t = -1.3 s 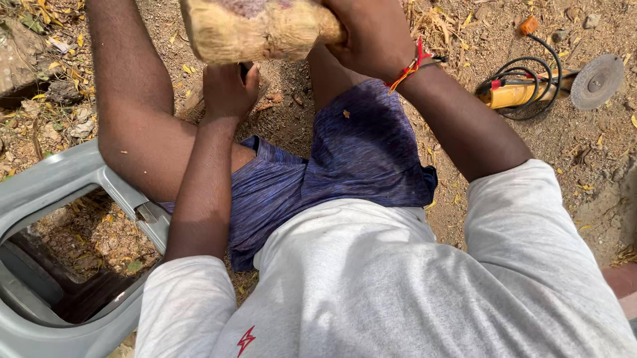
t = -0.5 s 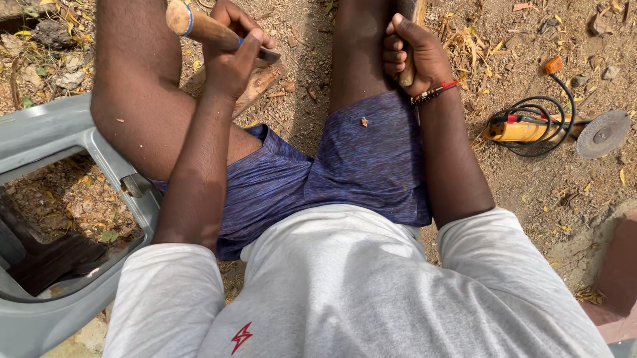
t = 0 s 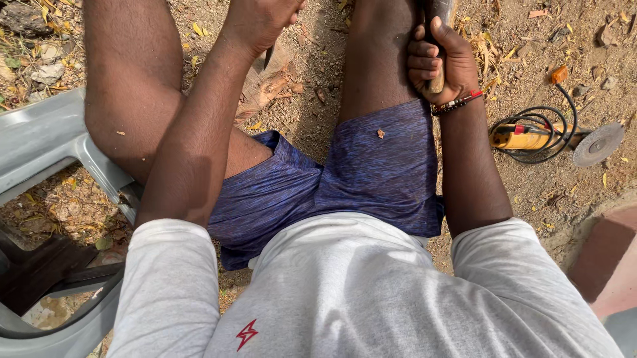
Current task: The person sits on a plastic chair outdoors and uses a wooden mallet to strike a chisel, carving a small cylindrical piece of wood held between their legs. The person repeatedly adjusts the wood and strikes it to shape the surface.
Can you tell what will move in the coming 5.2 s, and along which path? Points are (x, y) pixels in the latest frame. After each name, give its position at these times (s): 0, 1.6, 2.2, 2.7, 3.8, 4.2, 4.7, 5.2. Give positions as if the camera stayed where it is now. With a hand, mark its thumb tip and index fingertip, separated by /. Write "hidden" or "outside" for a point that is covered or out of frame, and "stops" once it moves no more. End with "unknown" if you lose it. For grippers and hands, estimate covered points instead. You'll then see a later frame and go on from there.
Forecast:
wooden mallet: (438, 20) (425, 59) (430, 32) (453, 2) outside outside (443, 18) (440, 40)
wooden-handled chisel: (271, 48) hidden (277, 41) (272, 50) (265, 43) (268, 25) (357, 24) (346, 35)
right hand: (441, 20)/(427, 37) (421, 20)/(416, 33) (404, 24)/(429, 19) (406, 32)/(437, 6) (412, 61)/(430, 45) (404, 57)/(415, 45) (413, 38)/(424, 45) (412, 39)/(424, 43)

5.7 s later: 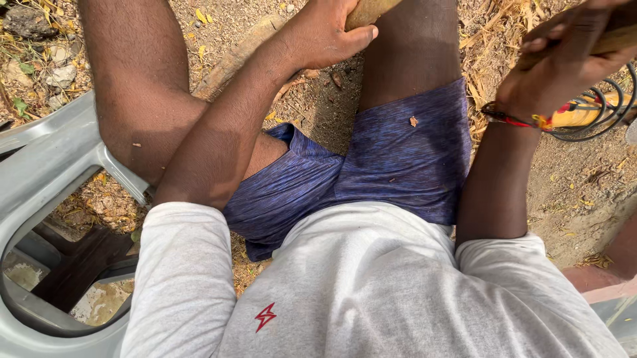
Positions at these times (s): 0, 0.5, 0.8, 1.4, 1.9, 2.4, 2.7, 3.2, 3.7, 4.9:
wooden mallet: (607, 35) (499, 27) (509, 26) (442, 19) (443, 10) (418, 12) (454, 8) (454, 7) (456, 20) (460, 21)
wooden-handled chisel: (364, 14) (359, 17) (351, 6) (352, 4) (350, 7) (343, 10) (354, 2) outside (349, 21) (370, 32)
left hand: (371, 31)/(363, 21) (363, 34)/(368, 3) (360, 29)/outside (360, 31)/outside (362, 33)/outside (356, 34)/(357, 1) (367, 28)/outside (352, 15)/outside (372, 36)/(362, 20) (374, 51)/(376, 30)
right hand: (577, 10)/(590, 7) (476, 51)/(500, 48) (486, 32)/(499, 23) (456, 63)/(477, 50) (449, 58)/(476, 44) (430, 63)/(457, 41) (426, 53)/(449, 30) (432, 43)/(450, 25) (434, 33)/(451, 17) (457, 58)/(473, 53)

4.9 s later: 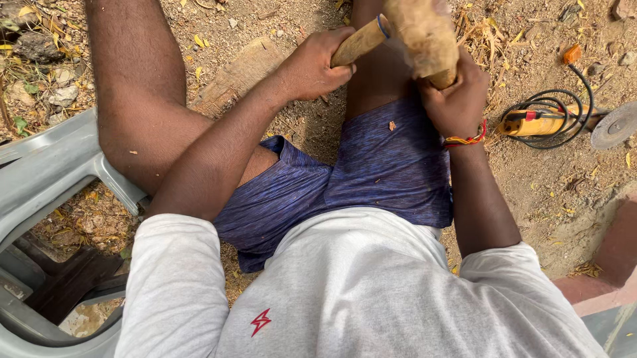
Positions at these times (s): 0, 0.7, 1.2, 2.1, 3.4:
wooden mallet: (426, 38) (481, 45) (424, 44) (486, 48) (433, 43)
wooden-handled chisel: (348, 50) (347, 49) (345, 40) (341, 43) (259, 70)
left hand: (353, 66)/(354, 48) (352, 68)/(356, 42) (353, 63)/(357, 34) (350, 66)/(349, 28) (290, 69)/(274, 76)
right hand: (426, 70)/(440, 65) (448, 62)/(471, 53) (423, 78)/(440, 64) (505, 19)/(511, 17) (417, 60)/(434, 45)

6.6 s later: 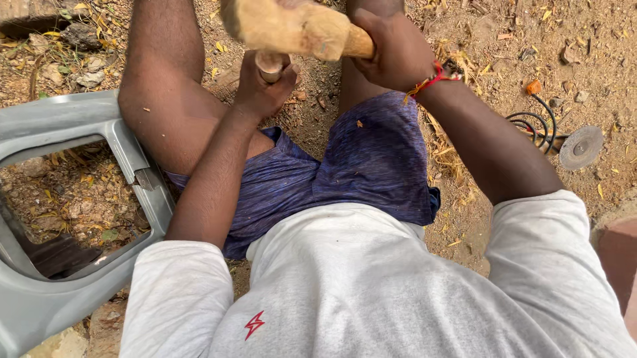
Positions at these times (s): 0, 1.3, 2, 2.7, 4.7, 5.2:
wooden mallet: (299, 28) hidden hidden (402, 36) hidden hidden
wooden-handled chisel: (269, 68) (270, 74) (257, 80) (240, 39) hidden (311, 62)
left hand: (295, 68)/(288, 76) (293, 66)/(286, 70) (286, 78)/(273, 84) (261, 18)/(251, 37) (331, 73)/(322, 84) (327, 70)/(320, 73)

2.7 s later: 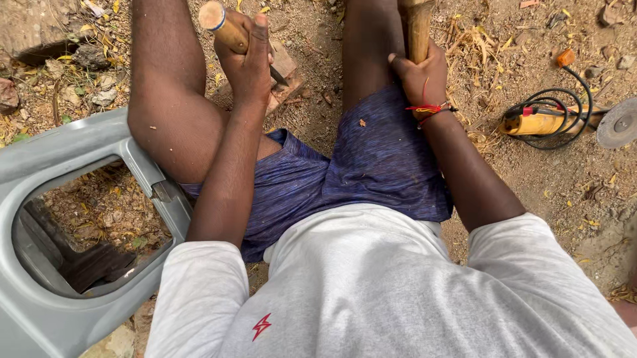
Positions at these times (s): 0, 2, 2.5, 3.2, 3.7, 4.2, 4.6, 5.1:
wooden mallet: (417, 20) hidden hidden (412, 68) (379, 73) (414, 74) (448, 74) (392, 67)
wooden-handled chisel: (242, 42) hidden (319, 56) (318, 55) (323, 59) (320, 57) (318, 55) (296, 48)
left hand: (262, 18)/(254, 38) (341, 65)/(332, 76) (336, 65)/(330, 67) (333, 67)/(326, 64) (330, 75)/(331, 60) (334, 66)/(324, 69) (333, 63)/(317, 71) (318, 52)/(298, 62)

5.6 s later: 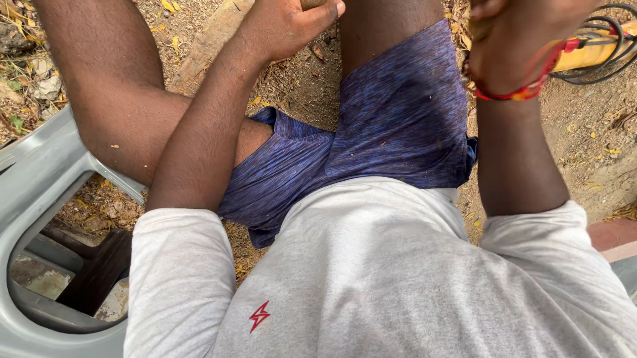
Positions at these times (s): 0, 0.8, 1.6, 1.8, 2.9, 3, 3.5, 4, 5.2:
wooden mallet: (436, 7) outside (578, 22) (550, 15) outside outside outside hidden outside
wooden-handled chisel: (313, 4) outside outside outside outside (265, 2) (230, 13) (244, 62) (216, 14)
left hand: (335, 9)/(309, 29) outside/(295, 3) outside/(312, 20) outside/(319, 5) outside/(287, 20) (298, 2)/(283, 20) (275, 4)/(257, 22) (287, 60)/(263, 69) outside/(223, 13)
right hand: outside (415, 2)/outside outside (425, 16)/outside (414, 0)/outside (413, 1)/outside (413, 8)/outside outside outside

